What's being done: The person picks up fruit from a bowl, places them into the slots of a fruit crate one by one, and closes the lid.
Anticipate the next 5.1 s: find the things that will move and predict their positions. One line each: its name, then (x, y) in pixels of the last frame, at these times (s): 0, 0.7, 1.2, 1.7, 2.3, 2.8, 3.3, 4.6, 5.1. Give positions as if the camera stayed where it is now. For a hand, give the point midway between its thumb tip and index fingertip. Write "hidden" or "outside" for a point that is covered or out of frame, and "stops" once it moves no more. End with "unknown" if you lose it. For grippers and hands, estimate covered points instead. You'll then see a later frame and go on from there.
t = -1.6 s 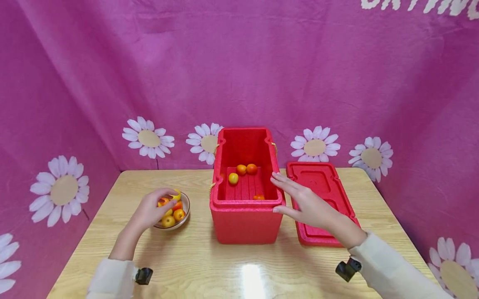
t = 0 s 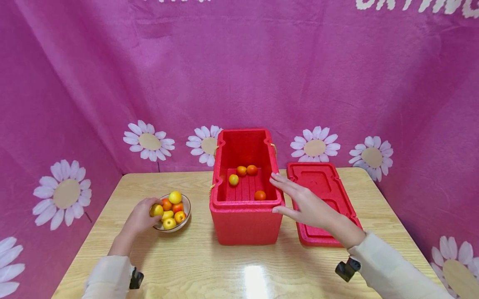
yellow fruit: (157, 211) (157, 211) (165, 206) (171, 217) (178, 213) (188, 201) (195, 190) hidden hidden
left hand: (168, 208) (169, 207) (176, 203) (182, 214) (189, 211) (199, 200) (204, 190) unknown

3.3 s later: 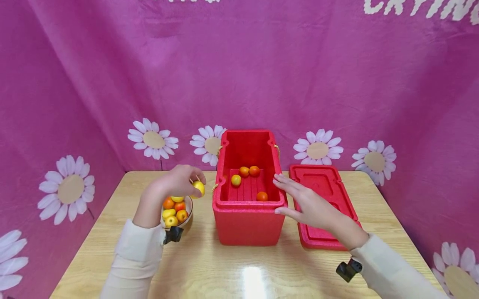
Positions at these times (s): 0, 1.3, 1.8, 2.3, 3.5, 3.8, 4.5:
yellow fruit: (198, 189) hidden hidden (234, 195) hidden hidden hidden

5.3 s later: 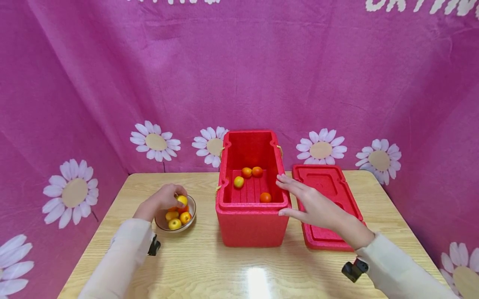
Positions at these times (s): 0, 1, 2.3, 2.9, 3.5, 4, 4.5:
yellow fruit: (182, 201) (185, 199) (190, 198) (191, 197) (195, 190) (202, 181) (225, 173)
left hand: (191, 200) (194, 196) (199, 197) (200, 196) (203, 190) (212, 180) (233, 172)

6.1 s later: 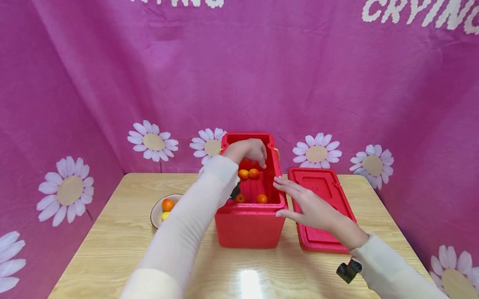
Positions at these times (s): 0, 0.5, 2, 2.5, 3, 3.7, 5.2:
yellow fruit: (165, 216) (165, 216) (165, 216) hidden hidden (173, 221) (180, 201)
left hand: (267, 164) (258, 171) (179, 219) (181, 220) (181, 220) (181, 218) (187, 197)

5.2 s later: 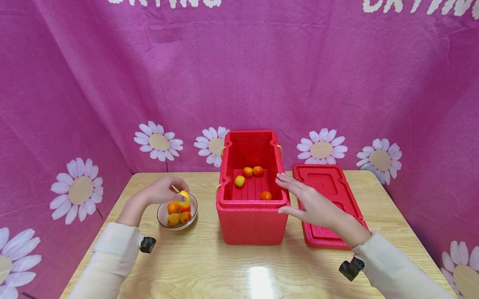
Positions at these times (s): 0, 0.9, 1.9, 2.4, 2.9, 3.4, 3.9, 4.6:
yellow fruit: (183, 198) (205, 180) (256, 156) (258, 163) (260, 169) (263, 175) stops
left hand: (192, 195) (213, 176) (259, 152) unknown

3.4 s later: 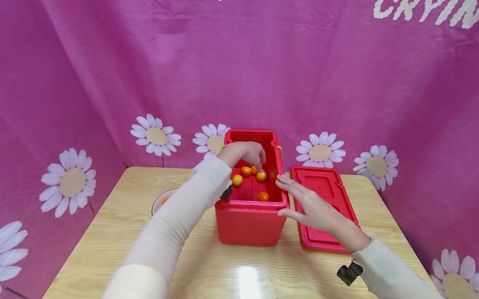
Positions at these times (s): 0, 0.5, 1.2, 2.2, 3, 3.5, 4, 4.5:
orange-red fruit: (181, 214) (181, 214) (181, 214) (181, 215) (179, 213) (178, 214) (177, 208) (178, 202)

